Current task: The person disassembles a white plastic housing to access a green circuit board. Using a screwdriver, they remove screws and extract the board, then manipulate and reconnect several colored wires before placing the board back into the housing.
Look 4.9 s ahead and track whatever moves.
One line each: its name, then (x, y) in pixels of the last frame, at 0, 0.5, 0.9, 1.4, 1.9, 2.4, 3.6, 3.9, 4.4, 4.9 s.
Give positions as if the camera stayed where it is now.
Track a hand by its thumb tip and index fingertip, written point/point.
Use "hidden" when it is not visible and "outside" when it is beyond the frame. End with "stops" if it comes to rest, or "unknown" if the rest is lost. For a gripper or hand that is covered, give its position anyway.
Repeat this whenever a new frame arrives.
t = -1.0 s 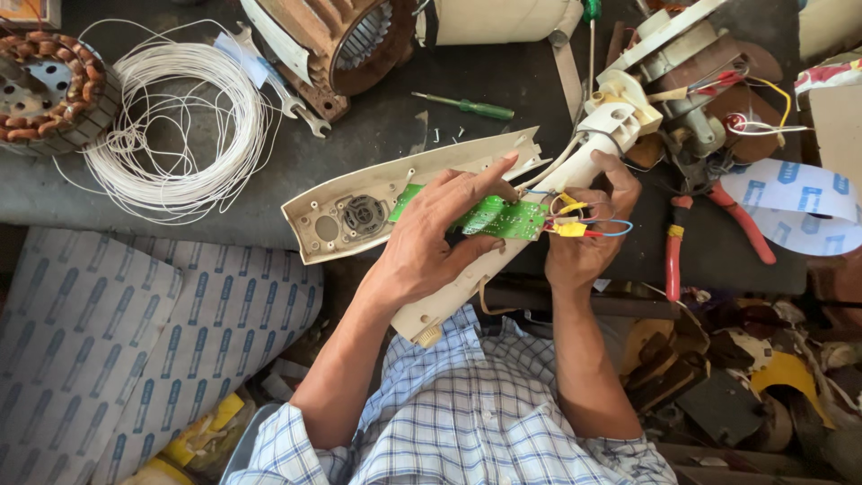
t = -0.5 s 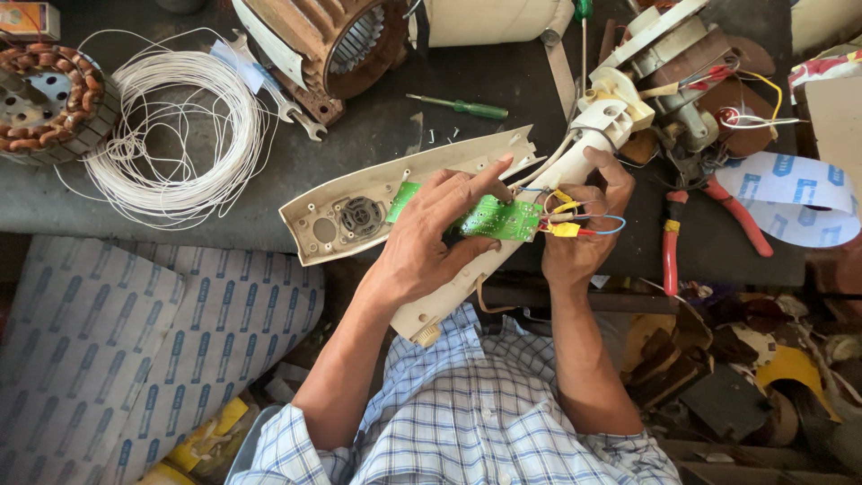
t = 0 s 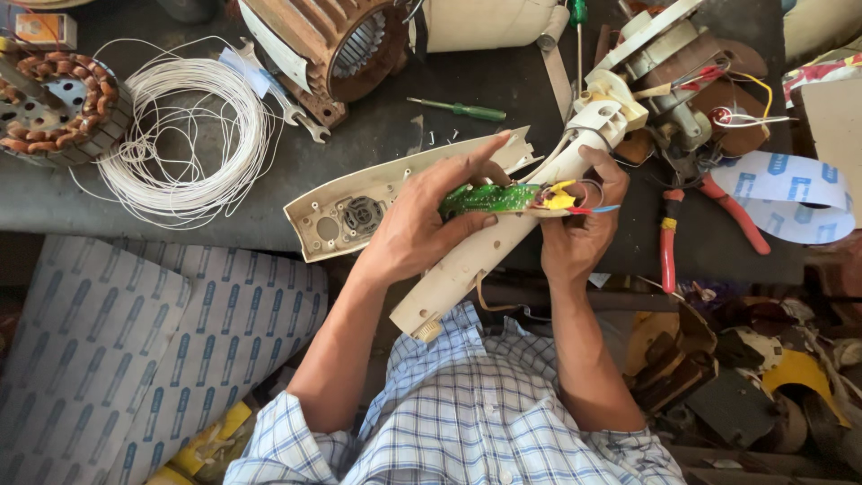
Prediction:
green and brown circuit board: (485, 198) (495, 180) (493, 162) (494, 157) (492, 154) (497, 153) (491, 148) (486, 148) (486, 141) (489, 141)
bunch of colored wires: (571, 202) (572, 188) (561, 171) (541, 160) (540, 161) (553, 169) (540, 181) (552, 165) (535, 154) (560, 145)
left hand: (494, 227)/(505, 129) (493, 179)/(514, 108) (485, 162)/(508, 94) (489, 157)/(509, 82) (485, 156)/(505, 80) (485, 155)/(507, 79) (508, 174)/(514, 84) (500, 174)/(511, 83) (503, 168)/(511, 81) (500, 163)/(508, 78)
right hand: (534, 194)/(546, 191) (536, 194)/(549, 179) (576, 197)/(589, 173) (550, 152)/(554, 138) (519, 184)/(513, 174) (570, 196)/(571, 185) (537, 208)/(545, 208) (570, 170)/(591, 153) (510, 167)/(540, 167) (548, 154)/(567, 153)

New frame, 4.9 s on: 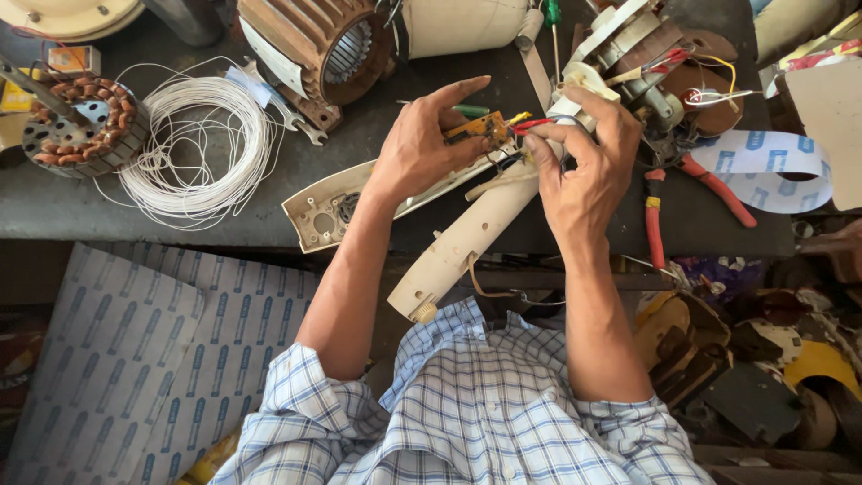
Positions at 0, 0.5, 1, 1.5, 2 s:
right hand: (523, 137)/(540, 134) (520, 120)/(535, 117) (590, 114)/(576, 108) (554, 165)/(557, 141) (567, 160)/(568, 146)

